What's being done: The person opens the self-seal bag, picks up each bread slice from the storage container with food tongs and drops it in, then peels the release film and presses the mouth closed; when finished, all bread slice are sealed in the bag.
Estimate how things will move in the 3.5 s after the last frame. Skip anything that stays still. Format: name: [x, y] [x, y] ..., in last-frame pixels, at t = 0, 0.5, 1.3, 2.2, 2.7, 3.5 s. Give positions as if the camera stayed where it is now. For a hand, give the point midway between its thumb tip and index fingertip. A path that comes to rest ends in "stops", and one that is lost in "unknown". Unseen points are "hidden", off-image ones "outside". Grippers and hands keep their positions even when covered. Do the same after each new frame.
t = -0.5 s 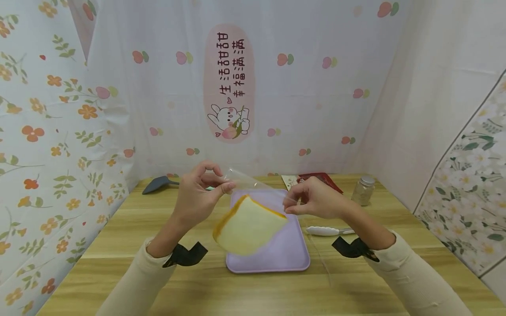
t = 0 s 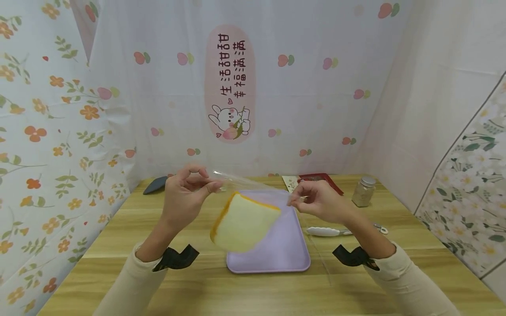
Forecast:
clear self-seal bag with bread slices: [243, 222] [233, 212] [224, 203] [196, 229] [193, 234] [194, 233]
left hand: [216, 184] [197, 182] [185, 187] [166, 199] [170, 204] [177, 210]
right hand: [296, 204] [281, 189] [258, 181] [231, 201] [225, 209] [225, 211]

